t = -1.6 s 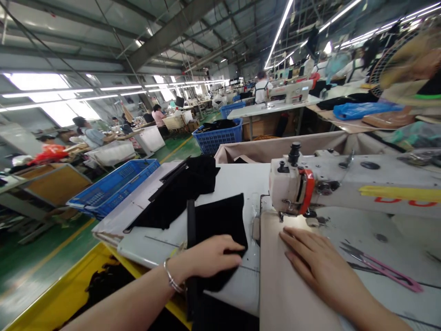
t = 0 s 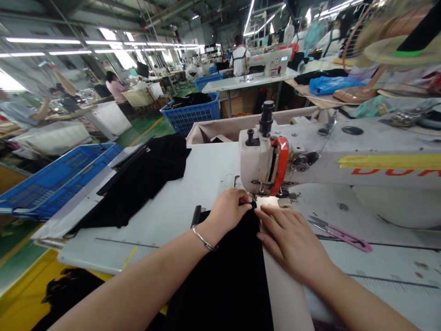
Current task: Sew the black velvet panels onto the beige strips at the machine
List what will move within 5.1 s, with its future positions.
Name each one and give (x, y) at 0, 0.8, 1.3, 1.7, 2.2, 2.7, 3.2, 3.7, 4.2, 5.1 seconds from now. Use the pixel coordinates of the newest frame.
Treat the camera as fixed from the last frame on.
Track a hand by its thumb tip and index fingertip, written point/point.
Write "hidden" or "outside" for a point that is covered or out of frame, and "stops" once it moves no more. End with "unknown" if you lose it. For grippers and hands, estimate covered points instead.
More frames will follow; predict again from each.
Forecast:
black velvet panel with zipper: (226, 274) (230, 276) (227, 275) (227, 255) (230, 256) (228, 233) (227, 231) (227, 214) (225, 191) (226, 171)
beige strip: (284, 280) (288, 283) (285, 283) (280, 258) (281, 261) (277, 241) (277, 239) (274, 225) (272, 209) (267, 201)
left hand: (251, 206)/(251, 203) (251, 202)/(253, 203) (253, 214)/(259, 211) outside/(273, 318) (254, 286)/(271, 253) (257, 311)/(268, 283) (250, 302)/(265, 295) (251, 274)/(263, 271) (250, 238)/(259, 235) (247, 200)/(255, 203)
right hand: (262, 236)/(258, 213) (261, 236)/(259, 211) (262, 236)/(259, 214) outside/(272, 303) unknown

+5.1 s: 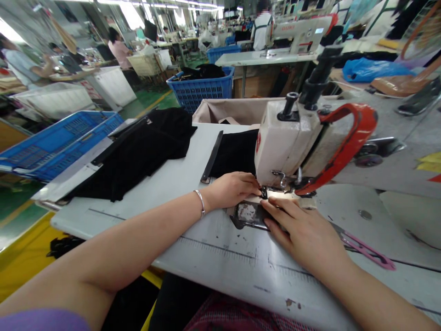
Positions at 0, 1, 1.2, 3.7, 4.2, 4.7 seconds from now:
beige strip: hidden hidden hidden (287, 286) (269, 271) (265, 249)
left hand: (254, 192)/(262, 196) (251, 186)/(261, 190) (252, 188)/(262, 192) (263, 246)/(273, 228) (262, 226)/(271, 209) (213, 176)/(221, 169)

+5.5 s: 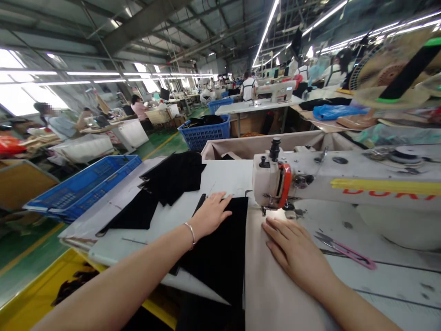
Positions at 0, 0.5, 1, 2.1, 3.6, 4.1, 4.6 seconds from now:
black velvet panel with zipper: (215, 244) (216, 275) (231, 287) (240, 284) (242, 260) (241, 228) (241, 208)
beige strip: (277, 278) (282, 289) (291, 291) (294, 287) (290, 266) (281, 234) (278, 221)
left hand: (232, 212)/(233, 199) (233, 205)/(228, 215) (252, 219)/(254, 217) (263, 228)/(267, 222) (265, 277)/(279, 259) (266, 303)/(276, 293) (262, 260)/(271, 259)

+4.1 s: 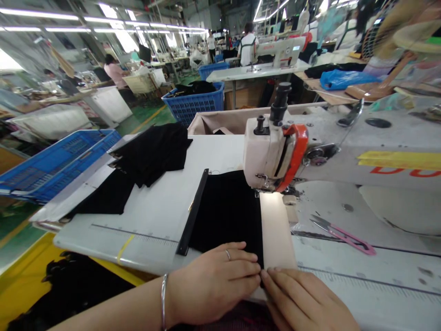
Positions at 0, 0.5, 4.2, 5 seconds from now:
black velvet panel with zipper: (226, 216) (228, 192) (224, 135) (224, 135)
beige strip: (277, 232) (273, 212) (251, 123) (251, 123)
beige strip: hidden hidden (260, 281) (263, 266)
left hand: (251, 297)/(263, 284) (250, 249)/(260, 247) (252, 239)/(264, 221) (253, 218)/(263, 206)
right hand: (280, 292)/(263, 279) (272, 266)/(261, 250) outside/(279, 313) (291, 275)/(269, 253)

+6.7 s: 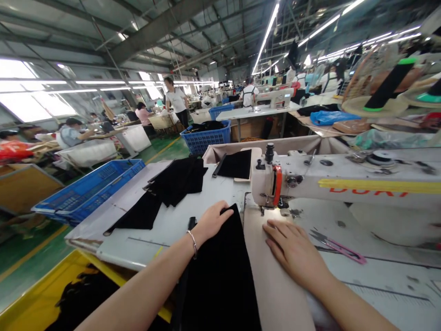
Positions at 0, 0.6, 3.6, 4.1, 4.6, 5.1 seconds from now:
black velvet panel with zipper: (220, 271) (237, 281) (241, 264) (237, 262) (236, 256) (241, 253)
beige strip: (277, 280) (291, 293) (291, 269) (287, 271) (288, 271) (287, 262)
pink thread snips: (339, 247) (339, 247) (339, 229) (359, 240) stops
left hand: (234, 212)/(231, 214) (258, 216)/(259, 218) (241, 190)/(245, 184) outside/(276, 322) (257, 311)/(278, 298) (264, 254)/(273, 239)
right hand: (273, 241)/(265, 228) (269, 242)/(265, 222) (344, 248)/(337, 231) outside/(280, 318) outside/(278, 330) (286, 317)/(271, 300)

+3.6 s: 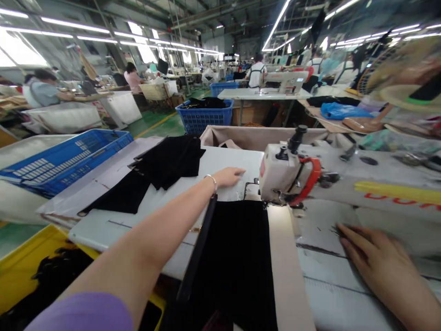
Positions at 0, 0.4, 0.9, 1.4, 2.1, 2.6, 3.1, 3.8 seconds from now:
black velvet panel with zipper: (234, 257) (229, 254) (229, 249) (235, 246) (235, 215) (235, 196) (236, 181) (235, 173)
beige strip: (286, 267) (281, 269) (284, 270) (282, 260) (280, 239) (278, 225) (277, 216) (274, 212)
pink thread snips: (345, 234) (366, 246) stops
left hand: (241, 180)/(247, 174) outside (254, 322)/(279, 308) (263, 254)/(275, 239) (261, 276)/(272, 275) (262, 250)/(269, 248) (260, 224)/(267, 223) (257, 209)/(263, 210)
right hand: (348, 254)/(341, 234) outside/(279, 328) outside (286, 329)/(269, 308) (286, 290)/(274, 275) (279, 269)/(272, 252) (275, 244)/(271, 230) (271, 229)/(269, 216)

